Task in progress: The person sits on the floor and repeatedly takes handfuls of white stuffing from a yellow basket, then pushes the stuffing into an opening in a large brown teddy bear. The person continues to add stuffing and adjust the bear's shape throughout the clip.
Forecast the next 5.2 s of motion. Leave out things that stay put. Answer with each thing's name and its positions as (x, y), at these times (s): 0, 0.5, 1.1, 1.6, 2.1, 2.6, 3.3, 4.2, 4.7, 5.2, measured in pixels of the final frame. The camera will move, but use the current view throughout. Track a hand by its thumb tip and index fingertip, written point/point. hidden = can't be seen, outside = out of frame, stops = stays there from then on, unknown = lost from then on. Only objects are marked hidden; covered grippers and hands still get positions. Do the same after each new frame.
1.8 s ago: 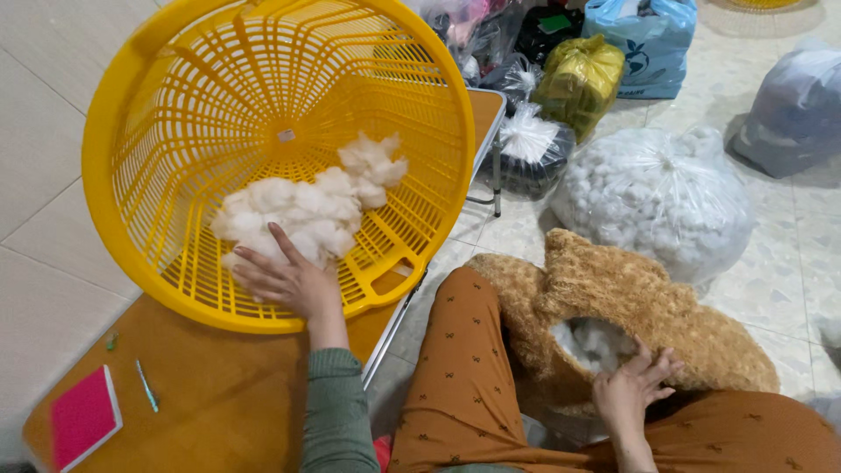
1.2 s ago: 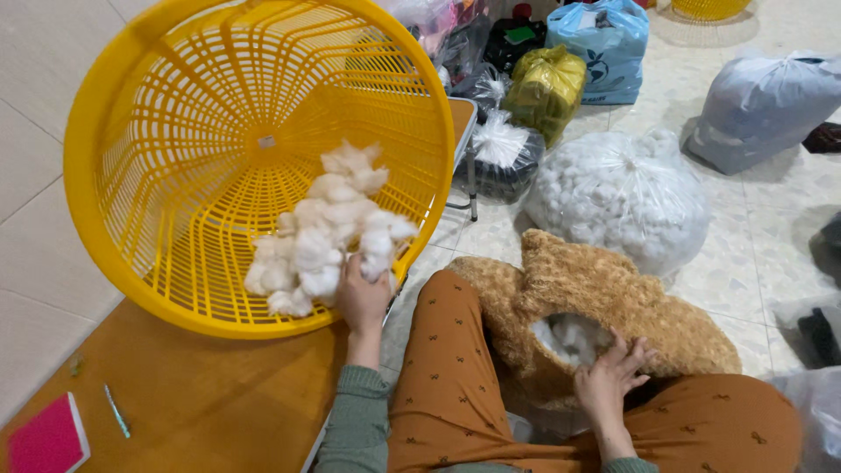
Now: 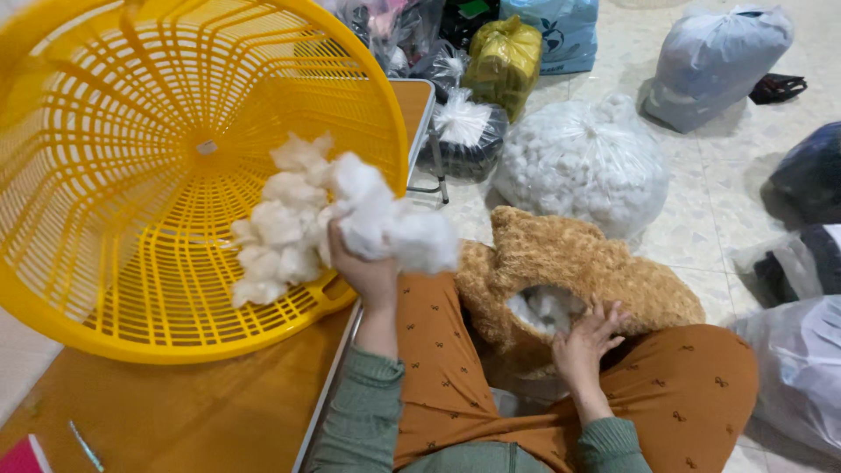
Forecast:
large handful of white stuffing: (386, 223) (563, 284) (560, 303) (552, 322) (570, 324) (572, 318) (554, 315) (544, 315) (552, 320) (553, 316)
left hand: (386, 232)/(356, 213) (548, 297)/(551, 273) (554, 314)/(552, 284) (549, 337)/(566, 325) (562, 324)/(563, 307) (555, 298)/(566, 245) (566, 305)/(565, 240) (553, 288)/(578, 247) (563, 299)/(589, 248) (557, 279)/(568, 238)
right hand: (559, 331)/(596, 294) (564, 338)/(609, 299) (564, 341)/(567, 309) (568, 342)/(597, 303) (569, 341)/(600, 305) (569, 344)/(604, 303) stops

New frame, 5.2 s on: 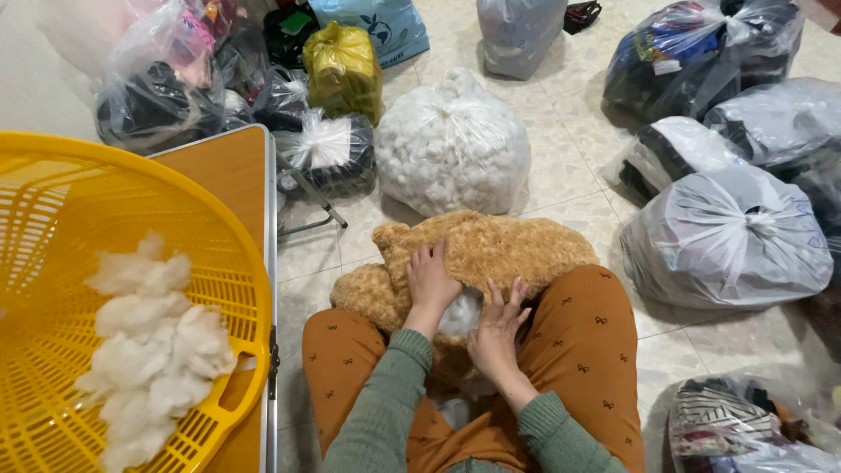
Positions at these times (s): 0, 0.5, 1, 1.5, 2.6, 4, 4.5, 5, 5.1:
large brown teddy bear: (460, 277) (456, 281) (449, 278) (457, 274) (450, 275) (446, 279) (442, 277) stops
small tuft of white stuffing: (205, 340) (205, 340) (205, 340) (266, 286) (466, 300) hidden hidden hidden hidden
left hand: (449, 278)/(442, 236) (436, 320)/(413, 294) (296, 311)/(254, 301) (321, 305)/(286, 294) (459, 311)/(461, 296) (428, 315)/(398, 281) (426, 319)/(401, 282) (435, 321)/(410, 283) (436, 322)/(410, 282)
right hand: (477, 329)/(492, 280) (480, 330)/(495, 283) (480, 324)/(502, 278) (478, 323)/(499, 279) (481, 328)/(492, 280) (477, 320)/(498, 270) (498, 280)/(501, 228) (501, 274)/(500, 229) (493, 281)/(502, 235)

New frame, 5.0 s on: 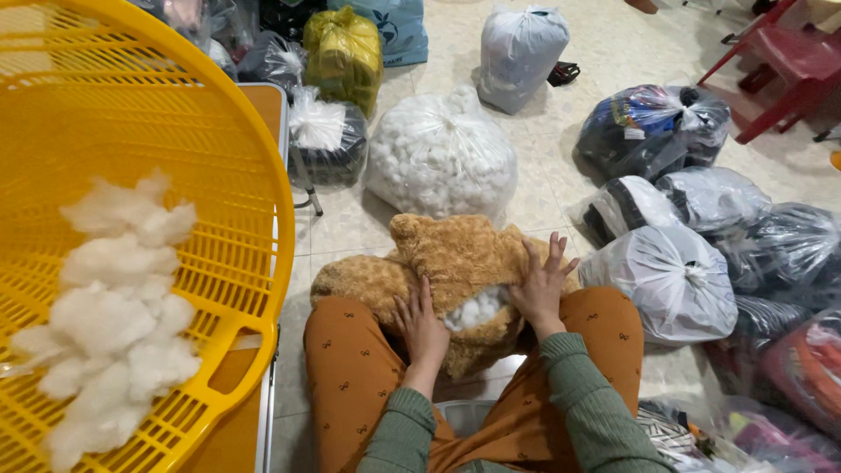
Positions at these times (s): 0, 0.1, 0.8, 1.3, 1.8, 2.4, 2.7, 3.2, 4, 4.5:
large brown teddy bear: (453, 279) (452, 278) (458, 277) (459, 275) (458, 271) (485, 235) (468, 273) (463, 274) (456, 271) (455, 285)
left hand: (440, 321)/(423, 277) (441, 322)/(423, 276) (446, 321)/(423, 272) (440, 321)/(425, 273) (440, 319)/(425, 275) (442, 250)/(449, 213) (417, 304)/(415, 276) (419, 297)/(415, 289) (415, 306)/(410, 283) (414, 311)/(397, 266)
right hand: (512, 284)/(524, 239) (505, 289)/(527, 246) (510, 298)/(533, 260) (503, 295)/(528, 259) (513, 295)/(518, 264) (551, 204)/(538, 190) (515, 267)/(505, 254) (469, 302)/(470, 276) (499, 298)/(510, 254) (500, 341)/(496, 294)

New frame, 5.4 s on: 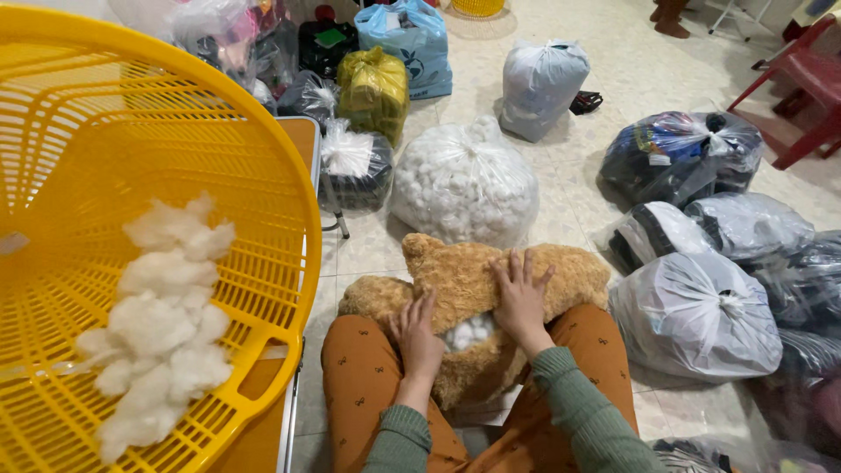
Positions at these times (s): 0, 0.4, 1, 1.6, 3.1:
large brown teddy bear: (467, 302) (470, 297) (476, 294) stops
small clump of white stuffing: hidden (134, 416) (134, 416) (134, 416) (436, 328)
left hand: (433, 336)/(433, 289) (437, 330)/(432, 287) (449, 332)/(425, 281) (442, 312)/(416, 283) (454, 323)/(438, 287)
right hand: (502, 304)/(493, 261) (503, 318)/(507, 269) (507, 331)/(531, 285) (338, 372)/(308, 345) (445, 338)/(447, 318)

